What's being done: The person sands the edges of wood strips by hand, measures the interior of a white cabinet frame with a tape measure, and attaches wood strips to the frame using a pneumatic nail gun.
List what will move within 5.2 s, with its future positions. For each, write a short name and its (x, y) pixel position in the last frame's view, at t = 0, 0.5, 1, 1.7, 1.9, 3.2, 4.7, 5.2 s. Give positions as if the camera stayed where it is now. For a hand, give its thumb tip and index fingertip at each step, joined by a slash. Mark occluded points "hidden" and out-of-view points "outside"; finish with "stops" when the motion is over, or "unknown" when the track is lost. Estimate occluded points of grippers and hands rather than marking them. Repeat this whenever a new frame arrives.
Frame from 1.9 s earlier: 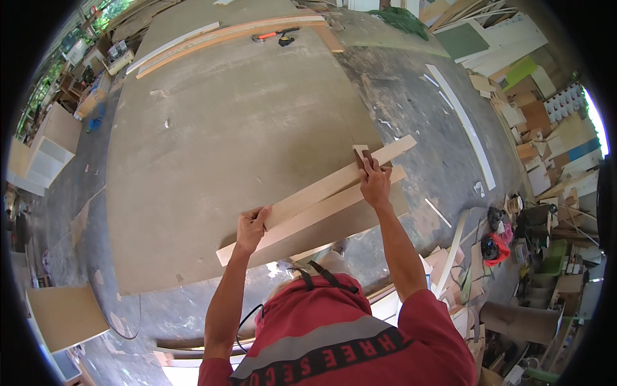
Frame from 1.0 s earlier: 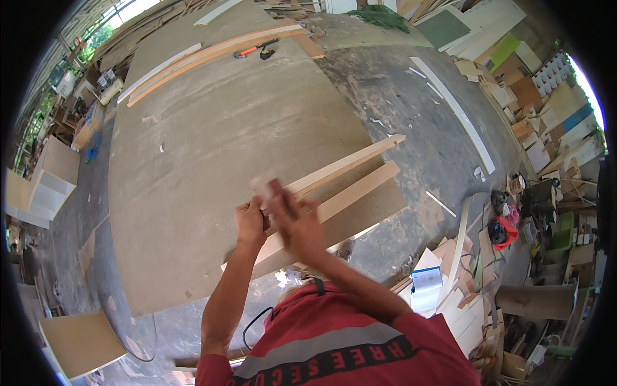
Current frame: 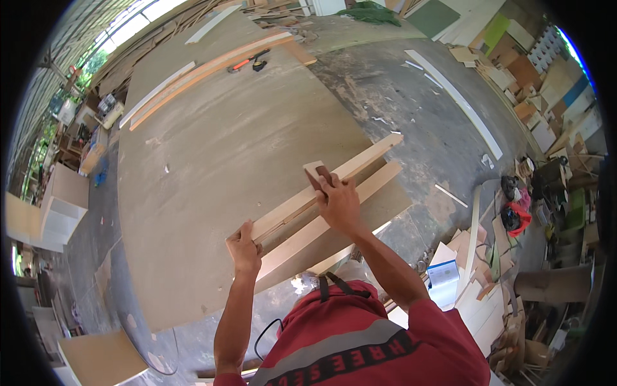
light wood strip: (310, 196) (320, 187) (297, 205) (304, 204) (278, 229) (223, 283) hidden hidden
light wood strip: (316, 228) (316, 228) (316, 228) (316, 228) (316, 228) (302, 249) hidden hidden
sanding block: (319, 177) (275, 211) (375, 142) (387, 142) (390, 137) (303, 148) stops
left hand: (246, 220)/(255, 230) (240, 220)/(253, 225) (209, 253)/(218, 261) (201, 259)/(211, 265) (173, 287)/(184, 287) (161, 363)/(160, 350) unknown
right hand: (313, 202)/(309, 185) (284, 234)/(273, 210) (372, 154)/(374, 145) (385, 154)/(385, 144) (383, 142)/(386, 136) (348, 224)/(340, 203) (263, 117)/(269, 108) (257, 77)/(263, 59)

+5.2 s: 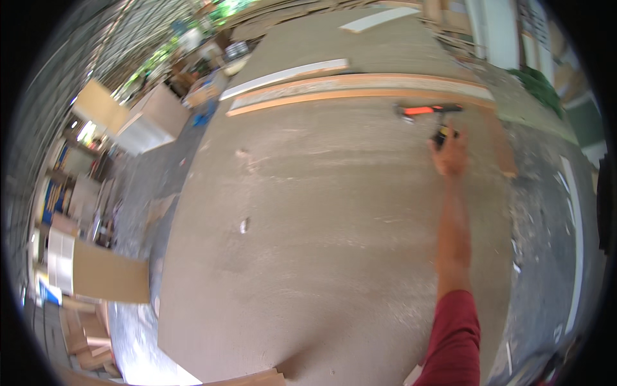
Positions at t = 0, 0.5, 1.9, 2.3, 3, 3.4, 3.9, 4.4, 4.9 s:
light wood strip: hidden outside outside (88, 353) (79, 263) (90, 238) (97, 206) (123, 172) (141, 160)
light wood strip: hidden hidden hidden hidden hidden (87, 239) (92, 204) (117, 167) (138, 155)
black and yellow tape measure: (444, 137) (438, 142) (145, 364) (128, 326) (113, 248) (220, 138) stops
right hand: (433, 142)/(453, 120) (430, 146)/(445, 138) (160, 365)/(150, 345) (137, 333)/(130, 313) (121, 251)/(120, 245) (132, 220)/(134, 212) (181, 248)/(184, 251) (178, 174)/(181, 174) (194, 151)/(198, 151)

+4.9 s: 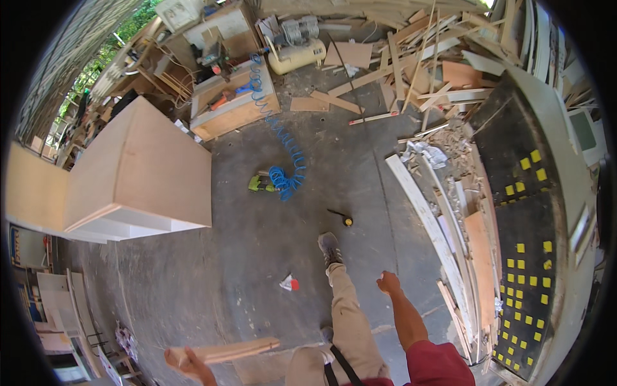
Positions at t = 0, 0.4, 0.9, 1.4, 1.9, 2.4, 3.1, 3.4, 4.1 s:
light wood strip: (227, 351) (247, 315) (224, 322) (175, 325) (154, 315) (167, 273) (168, 255) stops
light wood strip: (227, 357) (202, 346) (177, 333) (158, 321) (135, 309) (145, 273) hidden hidden hidden
black and yellow tape measure: (347, 221) (349, 223) (335, 238) (226, 273) (166, 280) (163, 257) hidden hidden (160, 241)
left hand: (184, 348)/(167, 349) (161, 314)/(155, 320) (150, 328)/(146, 338) (127, 335)/(126, 342) (103, 312)/(106, 316) (126, 274)/(129, 276) (105, 244)/(100, 243) (75, 230)/(69, 230) (71, 223)/(71, 218)
right hand: (378, 281)/(382, 277) (347, 233)/(357, 222) (336, 246)/(344, 242) (235, 283)/(235, 272) (175, 287)/(172, 279) (172, 264)/(173, 255) (183, 254)/(185, 249) (188, 245)/(189, 241) (176, 251)/(177, 250)

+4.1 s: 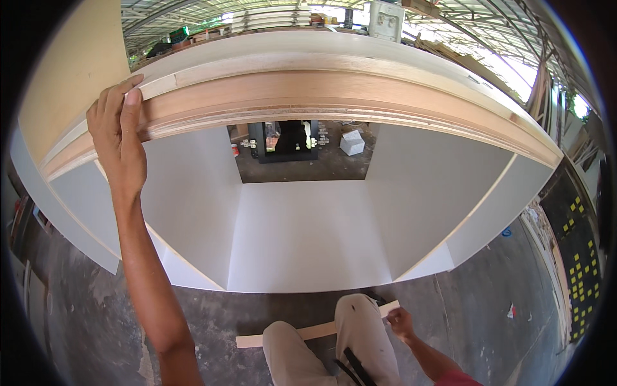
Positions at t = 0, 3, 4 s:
black pen: hidden (456, 352) (428, 261)
left hand: (131, 91)/(138, 81) (129, 155)/(113, 154) (370, 291)/(358, 301)
right hand: (384, 320)/(387, 316) (447, 366)/(451, 361) (418, 273)/(418, 271)

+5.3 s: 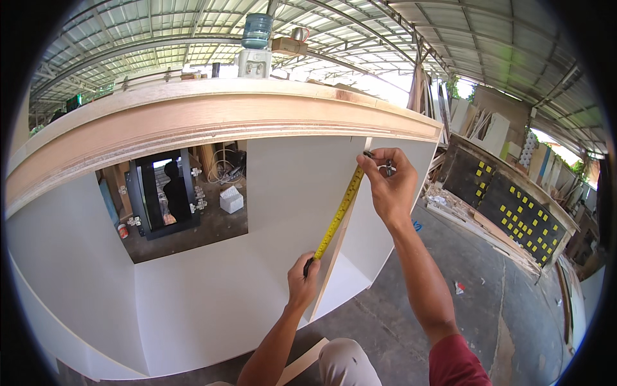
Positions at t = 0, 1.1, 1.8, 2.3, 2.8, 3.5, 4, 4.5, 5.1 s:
black and yellow tape measure: (309, 266) (316, 279) (320, 282) stops
black pen: (378, 160) (408, 163) (329, 181) (330, 187) (333, 193) (340, 194) stops
left hand: (316, 261)/(317, 257) (323, 272)/(325, 272) (328, 274)/(330, 274) stops
right hand: (363, 158)/(372, 160) (406, 160)/(391, 156) (329, 199)/(342, 199) (330, 204)/(351, 203) (336, 209)/(349, 206) (342, 209)/(351, 206) (343, 209)/(354, 206) (344, 209)/(364, 208) (345, 208)/(363, 208)

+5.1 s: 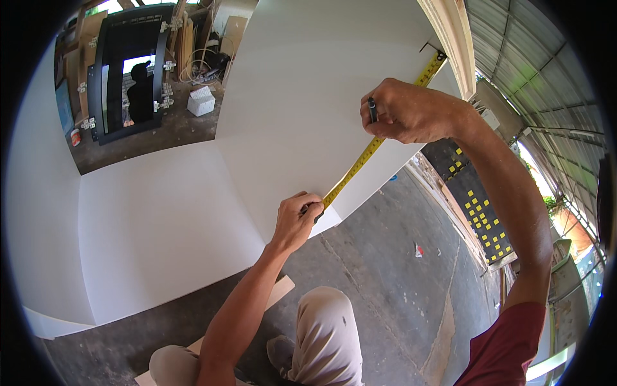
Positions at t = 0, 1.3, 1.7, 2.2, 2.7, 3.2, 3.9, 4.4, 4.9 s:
black and yellow tape measure: (312, 209) (256, 218) (79, 265) (52, 303) (43, 305) (42, 307) (42, 307) (41, 305) hidden
black pen: (372, 110) (443, 161) (71, 160) hidden hidden hidden hidden hidden hidden
left hand: (319, 204)/(321, 208) (262, 208)/(266, 206) (73, 252)/(79, 247) (44, 297)/(46, 289) (34, 300)/(38, 292) unknown
right hand: (373, 126)/(395, 134) (438, 134)/(422, 111) (38, 168)/(46, 152) unknown

